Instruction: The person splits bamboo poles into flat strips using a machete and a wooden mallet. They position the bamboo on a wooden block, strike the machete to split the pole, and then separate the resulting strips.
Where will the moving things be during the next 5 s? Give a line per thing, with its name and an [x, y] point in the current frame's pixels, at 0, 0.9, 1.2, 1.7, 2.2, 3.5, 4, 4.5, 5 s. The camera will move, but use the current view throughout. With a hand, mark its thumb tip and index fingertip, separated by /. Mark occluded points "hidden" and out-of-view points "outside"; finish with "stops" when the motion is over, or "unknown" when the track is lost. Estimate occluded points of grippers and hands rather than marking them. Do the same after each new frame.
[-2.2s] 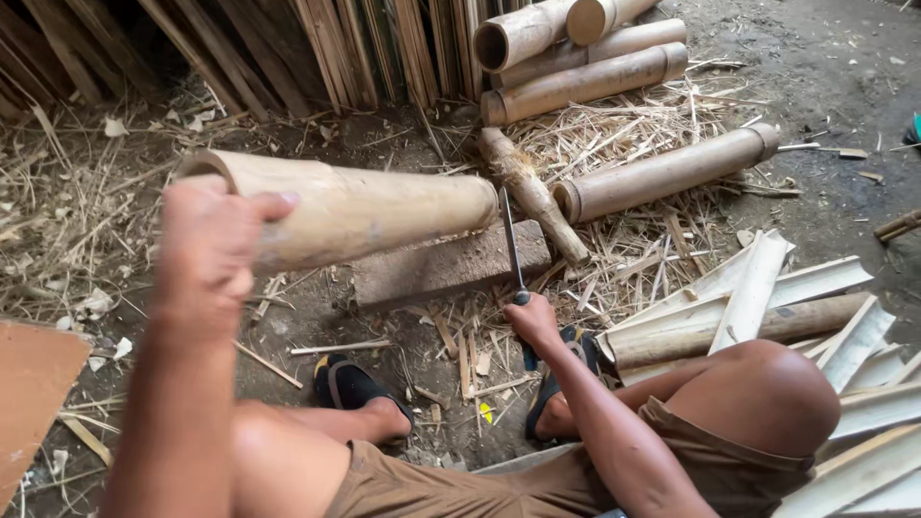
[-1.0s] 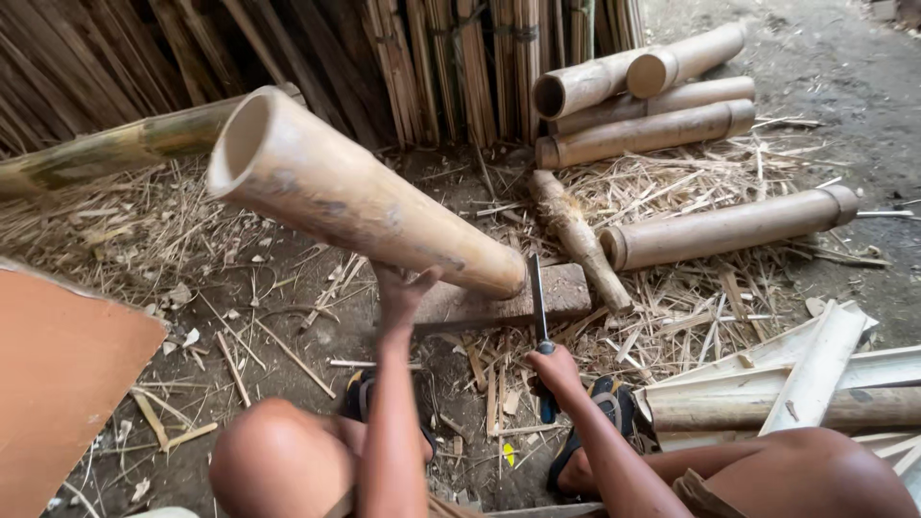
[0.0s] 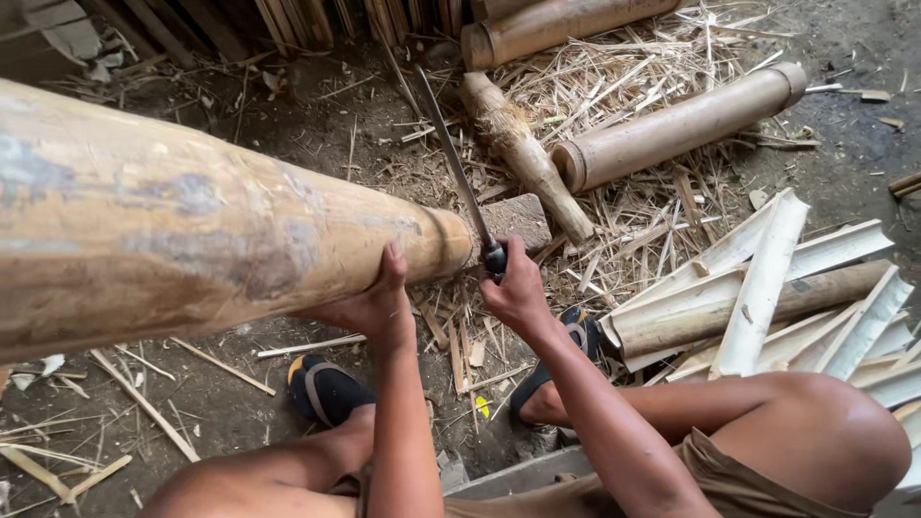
thick pale bamboo pole: [237, 230] [246, 208] [252, 220] [242, 206] [234, 206] [225, 190] [235, 205] [239, 220] [239, 197]
black-handled machete: [463, 187] [479, 222] [496, 147] [509, 145] [513, 138] [477, 207] [477, 215] [488, 189] [496, 236]
left hand: [392, 243]/[266, 276] [394, 242]/[274, 274] [381, 240]/[265, 281] [403, 234]/[276, 266] [396, 231]/[267, 264] [397, 229]/[263, 257] [396, 231]/[267, 255] [367, 241]/[247, 275] [340, 248]/[227, 237]
right hand: [484, 270]/[498, 250] [494, 279]/[498, 274] [493, 246]/[500, 243] [494, 253]/[499, 246] [495, 248]/[505, 243] [488, 276]/[491, 268] [492, 275]/[495, 261] [504, 270]/[509, 260] [507, 293]/[514, 283]

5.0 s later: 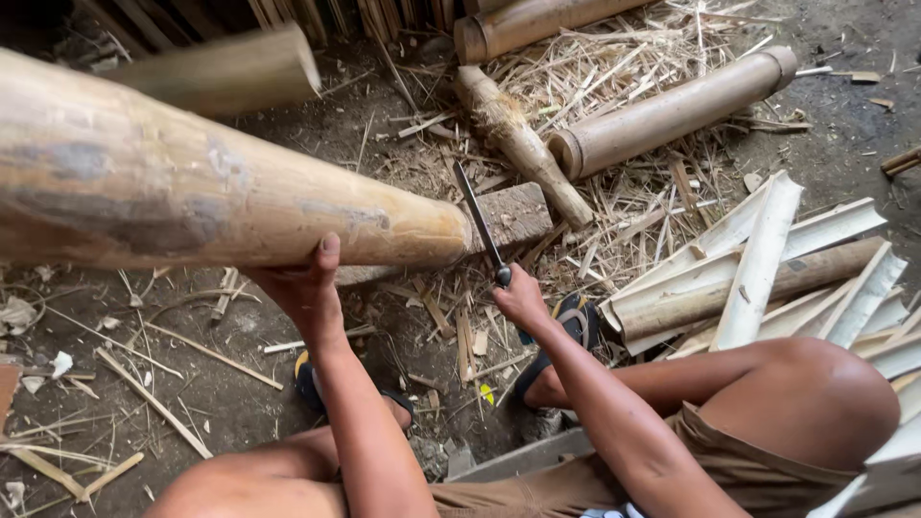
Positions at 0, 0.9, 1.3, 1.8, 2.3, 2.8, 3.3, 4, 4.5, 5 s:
thick pale bamboo pole: [230, 199] [231, 186] [228, 237] [195, 224] [179, 228] [178, 242] [180, 210] [199, 228] [195, 230] [204, 237]
black-handled machete: [484, 233] [471, 223] [467, 238] [486, 228] [456, 212] [469, 217] [464, 250] [485, 236] [466, 210] [476, 239]
left hand: [331, 246]/[218, 240] [340, 251]/[245, 223] [300, 282]/[227, 233] [298, 283]/[223, 232] [289, 277]/[210, 238] [280, 275]/[198, 246] [320, 267]/[213, 234] [285, 288]/[244, 233] [300, 293]/[234, 238] [289, 292]/[234, 234]
right hand: [497, 288]/[503, 278] [494, 278]/[498, 269] [477, 280]/[480, 263] [506, 284]/[505, 268] [482, 276]/[482, 264] [494, 286]/[499, 271] [486, 305]/[488, 296] [503, 301]/[505, 292] [489, 288]/[480, 269] [501, 290]/[499, 284]

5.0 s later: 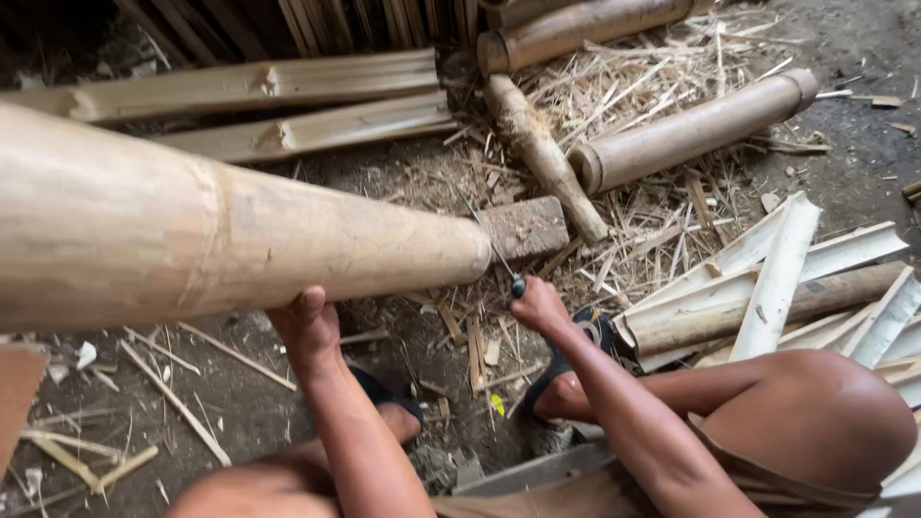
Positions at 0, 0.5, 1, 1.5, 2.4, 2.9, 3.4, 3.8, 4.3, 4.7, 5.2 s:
thick pale bamboo pole: [237, 237] [237, 257] [235, 243] [233, 228] [232, 233] [232, 246] [227, 250] [235, 230] [237, 228] stops
black-handled machete: [494, 248] [444, 245] [443, 238] [494, 237] [479, 225] [493, 238] [487, 242] [393, 222] [412, 226] [462, 228] [496, 241]
left hand: [315, 292]/[264, 236] [300, 289]/[244, 248] [309, 274]/[232, 263] [330, 266]/[240, 252] [324, 288]/[283, 234] [319, 291]/[275, 235] [311, 286]/[268, 239] [321, 273]/[268, 236] [331, 264]/[269, 237] [342, 263]/[273, 226] [339, 274]/[281, 226]
right hand: [517, 298]/[515, 292] [487, 299]/[485, 281] [478, 303]/[482, 286] [509, 300]/[508, 295] [496, 284]/[499, 281] [508, 283]/[506, 277] [509, 295]/[508, 290] [465, 296]/[472, 287] [483, 295]/[484, 278] [486, 293]/[494, 287] [497, 306]/[502, 299]

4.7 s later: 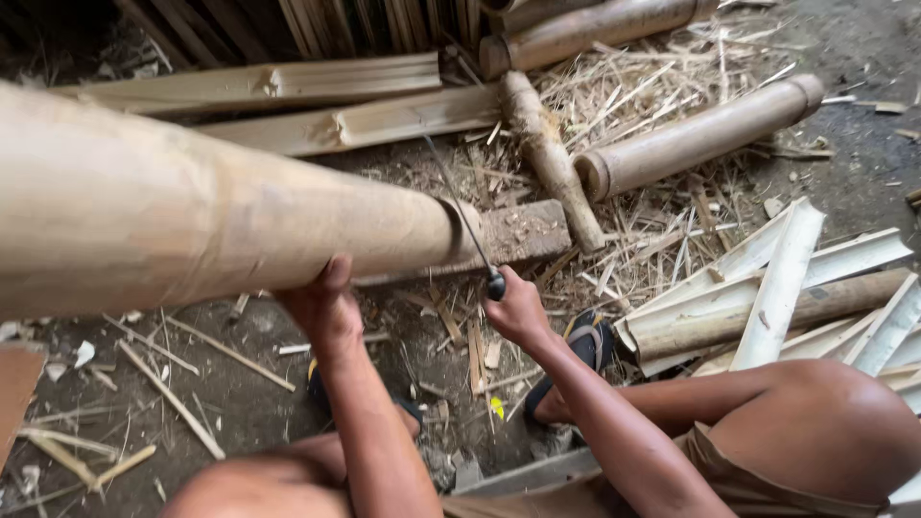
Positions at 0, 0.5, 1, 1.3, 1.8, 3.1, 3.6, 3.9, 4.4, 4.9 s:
thick pale bamboo pole: [242, 219] [239, 214] [223, 217] [228, 210] [233, 230] [220, 246] [214, 248] [212, 233] [207, 229] [207, 201]
black-handled machete: [465, 223] [498, 237] [491, 243] [495, 236] [472, 236] [458, 244] [462, 232] [420, 232] [441, 225] [495, 243]
left hand: [343, 256]/[274, 218] [340, 267]/[281, 217] [322, 245]/[244, 237] [310, 260]/[258, 216] [299, 274]/[243, 228] [302, 275]/[239, 249] [290, 272]/[232, 252] [292, 262]/[226, 263] [303, 255]/[221, 266] [298, 260]/[239, 209]
right hand: [488, 289]/[496, 283] [498, 302]/[503, 295] [503, 300]/[504, 297] [495, 288]/[504, 283] [491, 287]/[491, 277] [483, 294]/[487, 284] [486, 290]/[489, 273] [474, 302]/[479, 290] [490, 296]/[494, 288] [499, 297]/[510, 294]

